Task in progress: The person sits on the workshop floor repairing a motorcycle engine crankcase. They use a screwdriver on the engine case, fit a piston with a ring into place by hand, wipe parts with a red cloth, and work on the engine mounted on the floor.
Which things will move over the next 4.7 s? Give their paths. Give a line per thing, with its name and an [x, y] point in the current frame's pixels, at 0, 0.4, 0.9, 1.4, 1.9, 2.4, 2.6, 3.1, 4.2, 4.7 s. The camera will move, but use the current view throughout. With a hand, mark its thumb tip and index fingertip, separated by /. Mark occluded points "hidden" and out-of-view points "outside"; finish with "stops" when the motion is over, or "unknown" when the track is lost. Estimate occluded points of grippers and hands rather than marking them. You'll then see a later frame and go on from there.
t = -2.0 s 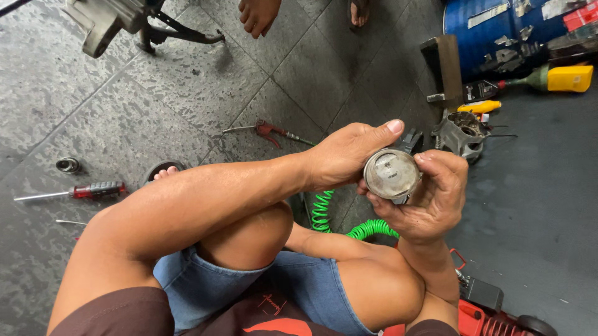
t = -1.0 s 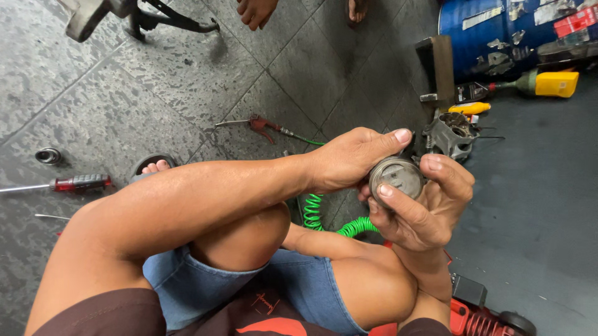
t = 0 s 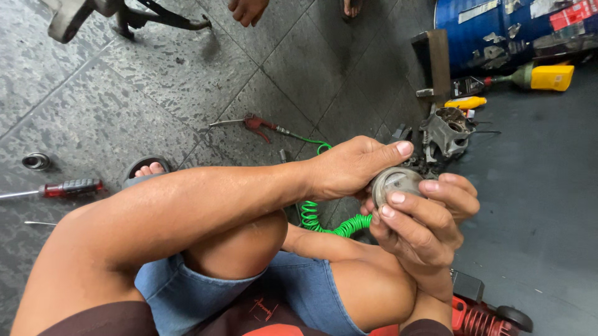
round metal piston: [397, 188] [400, 191] [412, 187] [417, 187] [419, 186] [407, 180] [401, 173] [406, 137] hidden hidden
left hand: [405, 143]/[398, 194] [408, 146]/[405, 197] [402, 137]/[411, 175] [408, 179]/[433, 179] [412, 179]/[432, 177] [407, 179]/[416, 168] [407, 174]/[405, 156] [259, 120]/[273, 117] [109, 198]/[104, 205] [82, 210]/[86, 217]
right hand: [370, 206]/[383, 216] [368, 219]/[380, 224] [378, 199]/[444, 169] [377, 199]/[462, 175] [376, 200]/[463, 179] [368, 196]/[440, 175] [371, 185]/[424, 153] [390, 148]/[410, 139] unknown

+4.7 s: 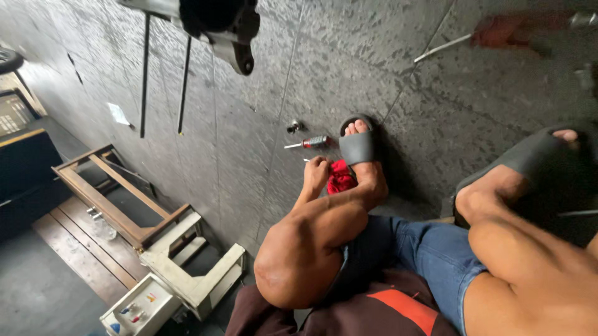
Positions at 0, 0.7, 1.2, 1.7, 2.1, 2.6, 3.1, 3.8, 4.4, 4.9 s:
red air blow gun with green coiled hose: [509, 31] [509, 31] [482, 51] [479, 77] [529, 51] outside outside [584, 70] [476, 37] [476, 37]
engine crankcase with long studs: [217, 21] [217, 21] [217, 21] [217, 21] [217, 21] [217, 21] [217, 21] [217, 21] outside outside
left hand: [328, 158]/[333, 160] [327, 160]/[306, 161] [351, 174]/[330, 167] [352, 170]/[346, 169] [349, 164]/[346, 166] [349, 165]/[347, 167] [347, 165]/[346, 167] [267, 149]/[267, 143] [202, 53]/[233, 47] [323, 77]/[328, 55]

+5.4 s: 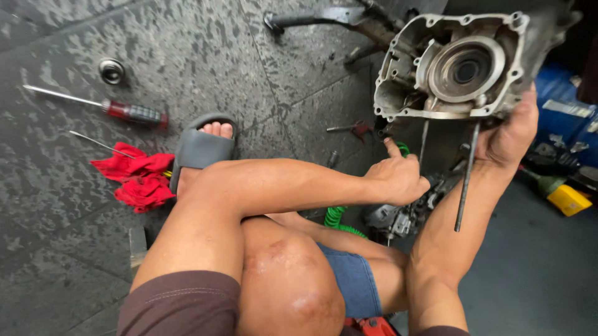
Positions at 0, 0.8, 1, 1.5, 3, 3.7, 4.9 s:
red air blow gun with green coiled hose: [361, 130] [361, 130] [363, 123] [484, 174] [488, 127] [479, 49] [438, 13]
left hand: [421, 181]/[405, 164] [389, 166]/[373, 164] [364, 133]/[370, 116] [371, 106]/[400, 96] [381, 132]/[394, 104] [374, 64]/[367, 72] [381, 45]/[371, 74]
right hand: [531, 96]/[516, 73] [349, 138]/[366, 114] [355, 139]/[364, 123] [474, 184]/[482, 181] [446, 172]/[466, 166] [419, 121]/[437, 127] [420, 81]/[438, 84]

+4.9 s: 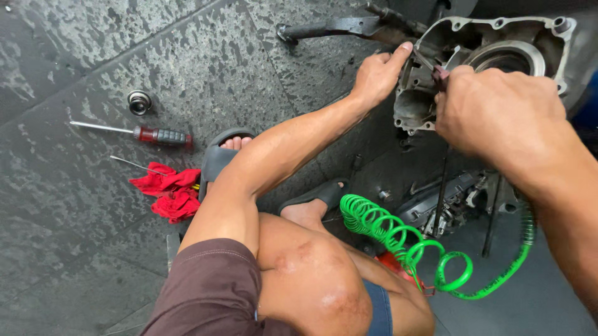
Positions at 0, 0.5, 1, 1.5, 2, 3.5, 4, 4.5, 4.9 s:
red air blow gun with green coiled hose: [440, 77] [431, 126] [442, 181] [423, 178] [400, 159] [558, 212] [575, 164] [579, 129] [574, 135]
left hand: [406, 46]/[397, 76] [400, 69]/[389, 90] [398, 111]/[389, 113] [389, 124]/[390, 117] [390, 131]/[391, 121] [482, 162]/[517, 114] [500, 109]/[521, 67] [543, 30]/[557, 8] [533, 29]/[549, 3]
right hand: [446, 96]/[468, 97] [435, 145]/[461, 141] [446, 201]/[472, 209] [436, 196]/[451, 203] [410, 188]/[424, 190] [537, 237]/[578, 255] [553, 190]/[597, 214] [559, 155]/outside [557, 159]/outside

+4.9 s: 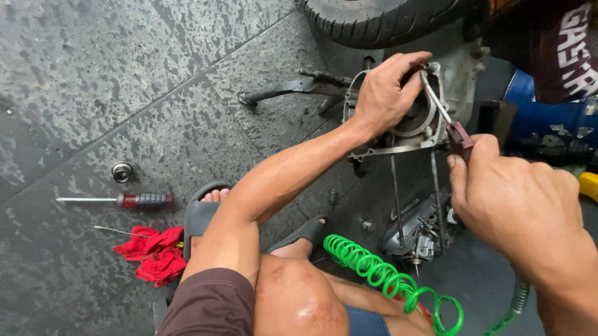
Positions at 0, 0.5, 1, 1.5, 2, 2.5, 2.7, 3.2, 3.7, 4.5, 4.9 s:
red air blow gun with green coiled hose: [459, 137] [433, 124] [412, 118] [393, 113] [389, 109] [378, 144] [368, 140] [360, 126] [364, 159] [374, 155] [366, 146]
left hand: [418, 71]/[422, 54] [376, 78]/[381, 66] [366, 82]/[370, 67] [362, 89]/[366, 74] [350, 99]/[348, 82] [339, 106]/[335, 106] [339, 100]/[337, 111] [341, 94]/[340, 117] [340, 125]/[340, 139] [345, 127]/[339, 130] [356, 134]/[364, 114]
right hand: [455, 157]/[487, 164] [433, 145]/[463, 149] [415, 137]/[440, 138] [395, 131]/[416, 133] [390, 130]/[411, 130] [380, 163]/[401, 160] [374, 153]/[390, 157] [372, 143]/[382, 143] [370, 178]/[389, 176] [378, 173]/[397, 175] [378, 164]/[387, 165]

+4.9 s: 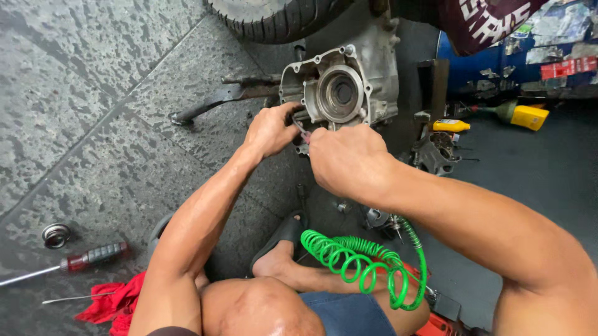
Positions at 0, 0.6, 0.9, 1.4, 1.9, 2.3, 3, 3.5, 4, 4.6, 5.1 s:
red air blow gun with green coiled hose: [306, 137] [281, 137] [307, 109] [361, 129] [386, 133] [403, 150] [388, 149] [358, 147] [325, 131] [334, 146] [363, 177]
left hand: [299, 124]/[302, 102] [300, 129]/[313, 117] [292, 126]/[323, 105] [295, 117]/[316, 99] [282, 117]/[279, 126] [295, 114]/[293, 126] [304, 157]/[316, 133] [297, 151]/[308, 132] [287, 110]/[291, 124] [291, 131]/[289, 127] [295, 128]/[290, 129]
right hand: [322, 152]/[331, 150] [304, 148]/[312, 136] [326, 130]/[344, 126] [370, 147]/[392, 136] [393, 156]/[399, 138] [412, 165]/[407, 143] [397, 166]/[414, 150] [365, 161]/[386, 148] [336, 151]/[356, 143] [344, 164]/[363, 154] [373, 195]/[387, 180]

